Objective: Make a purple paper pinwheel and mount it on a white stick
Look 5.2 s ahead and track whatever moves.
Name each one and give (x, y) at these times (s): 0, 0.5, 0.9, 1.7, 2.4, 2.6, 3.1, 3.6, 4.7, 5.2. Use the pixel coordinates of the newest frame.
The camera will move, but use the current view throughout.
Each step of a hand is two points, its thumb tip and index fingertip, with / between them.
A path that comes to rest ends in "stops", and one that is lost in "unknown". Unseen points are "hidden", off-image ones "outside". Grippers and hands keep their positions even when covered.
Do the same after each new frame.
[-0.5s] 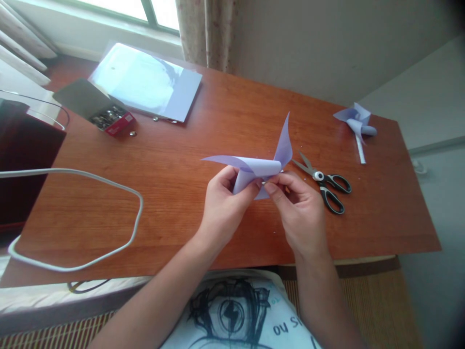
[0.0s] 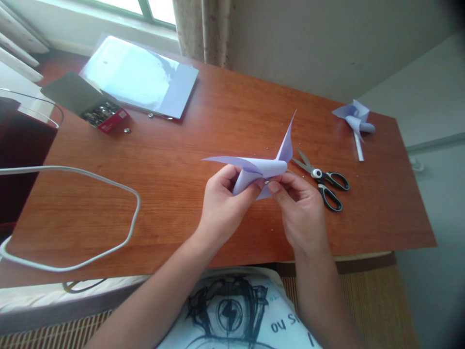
purple paper pinwheel: (262, 172) (264, 173) (265, 175) (269, 181) (271, 175) (277, 174) (261, 167) (260, 175) (257, 169) (261, 173)
white rolled paper stick: hidden hidden hidden hidden hidden hidden hidden hidden (304, 181) (292, 213)
left hand: (267, 183)/(260, 176) (267, 185)/(266, 176) (268, 186)/(271, 178) (272, 183)/(256, 168) (262, 181)/(251, 167) (264, 186)/(270, 185) (247, 164)/(265, 169) (269, 181)/(267, 175) (261, 173)/(257, 171) (268, 177)/(259, 178)
right hand: (267, 182)/(266, 181) (269, 180)/(267, 180) (269, 180)/(269, 180) (284, 185)/(277, 176) (267, 182)/(270, 167) (271, 179)/(273, 174) (262, 196)/(268, 167) (269, 205)/(268, 181) (303, 181)/(298, 179) (293, 204)/(281, 199)

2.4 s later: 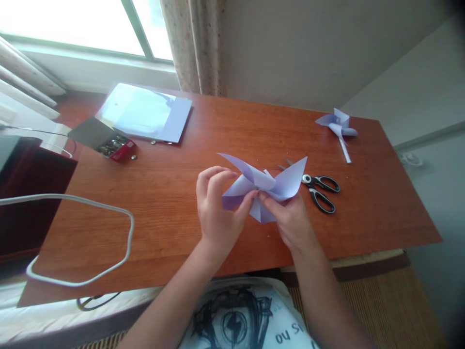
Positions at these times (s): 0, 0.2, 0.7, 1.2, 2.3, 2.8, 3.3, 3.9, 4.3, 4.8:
purple paper pinwheel: (259, 185) (265, 183) (248, 180) (248, 186) (246, 181) stops
white rolled paper stick: hidden hidden hidden hidden (293, 187) (279, 218) (271, 217) (272, 214) (270, 219) (266, 219)
left hand: (252, 191)/(239, 180) (254, 195)/(258, 195) (234, 178)/(252, 181) (255, 191)/(256, 186) (249, 185)/(247, 183) (255, 188)/(250, 188) stops
right hand: (256, 192)/(260, 178) (260, 189)/(262, 184) (253, 205)/(254, 179) (259, 212)/(255, 191) (293, 188)/(289, 186) (281, 210)/(270, 206) (272, 214)/(267, 210) (268, 212)/(263, 203) (270, 208)/(262, 208) (266, 206)/(258, 206)

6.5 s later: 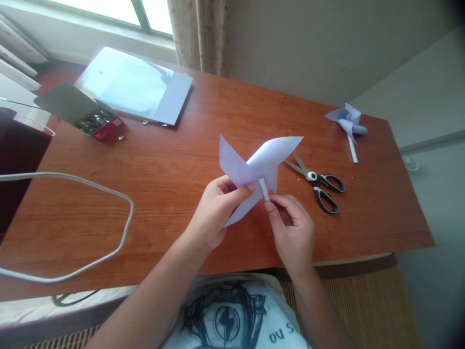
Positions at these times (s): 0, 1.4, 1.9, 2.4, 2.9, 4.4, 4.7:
purple paper pinwheel: (256, 176) (282, 164) (294, 155) (297, 145) hidden (221, 85) (221, 85)
white rolled paper stick: (268, 205) (279, 205) (280, 185) (280, 175) hidden (287, 165) (278, 164)
metal thumbtack: hidden (284, 160) (297, 151) (303, 140) hidden hidden hidden
left hand: (262, 183)/(260, 182) (257, 183)/(258, 185) (269, 203)/(271, 205) (252, 195)/(258, 195) (226, 184)/(234, 190) (228, 193)/(235, 198) (228, 195)/(234, 197)
right hand: (267, 205)/(264, 199) (282, 189)/(283, 181) (287, 179)/(285, 172) (278, 180)/(267, 179) unknown

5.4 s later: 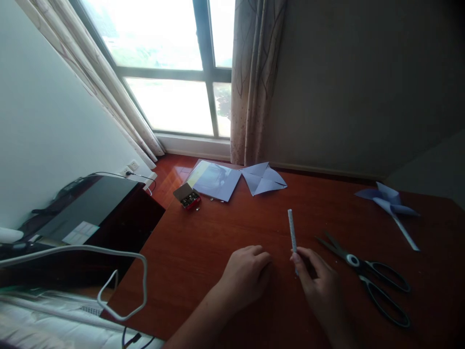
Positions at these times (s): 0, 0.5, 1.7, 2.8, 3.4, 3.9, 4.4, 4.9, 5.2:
purple paper pinwheel: (262, 178) (262, 178) (262, 178) (262, 178) (262, 178) (262, 178) (267, 205) (282, 220) (285, 214)
white rolled paper stick: (294, 239) (293, 237) (302, 252) (255, 256) (252, 259) (251, 260) (252, 269) (256, 265) (251, 262)
left hand: (268, 266)/(272, 269) (264, 232)/(266, 232) (302, 241)/(300, 237) (276, 261)/(280, 262) (275, 263)/(279, 262) (274, 265)/(279, 262) (278, 273)/(281, 273) (279, 268)/(284, 268) (276, 262)/(279, 262)
right hand: (294, 256)/(291, 253) (298, 251)/(293, 251) (306, 275)/(303, 273) (341, 254)/(341, 243) (207, 204)/(205, 210) (207, 206)/(205, 212) (255, 228)/(253, 233) (296, 255)/(290, 257) (296, 256)/(293, 261)

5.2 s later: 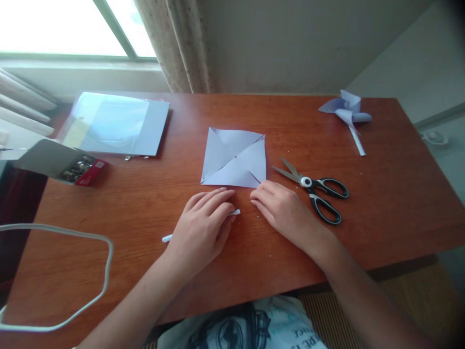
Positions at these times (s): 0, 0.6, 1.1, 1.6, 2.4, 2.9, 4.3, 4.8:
white rolled paper stick: (201, 226) (216, 219) (222, 223) (224, 228) (217, 223) (215, 223) (206, 229) (208, 229)
metal thumbtack: hidden hidden hidden (247, 211) (244, 214) (236, 221) (229, 229) (230, 229)
left hand: (232, 215)/(235, 212) (228, 216)/(232, 213) (227, 229)/(236, 223) (229, 234)/(238, 228) (231, 226)/(234, 223) (227, 224)/(232, 226) (223, 230)/(227, 235) (224, 230)/(228, 236)
right hand: (254, 200)/(252, 205) (248, 205)/(246, 207) (249, 213)/(248, 210) (245, 215)/(244, 215) (247, 213)/(243, 215) (242, 225)/(235, 223) (232, 235)/(233, 230) (234, 233)/(235, 230)

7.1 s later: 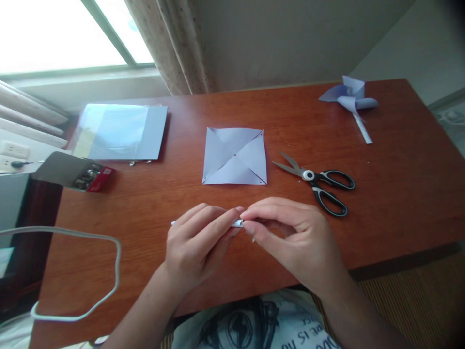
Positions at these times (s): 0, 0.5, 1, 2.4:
right hand: (244, 223)/(239, 223) (248, 219)/(238, 224) (244, 223)/(238, 228) (244, 226)/(239, 233)

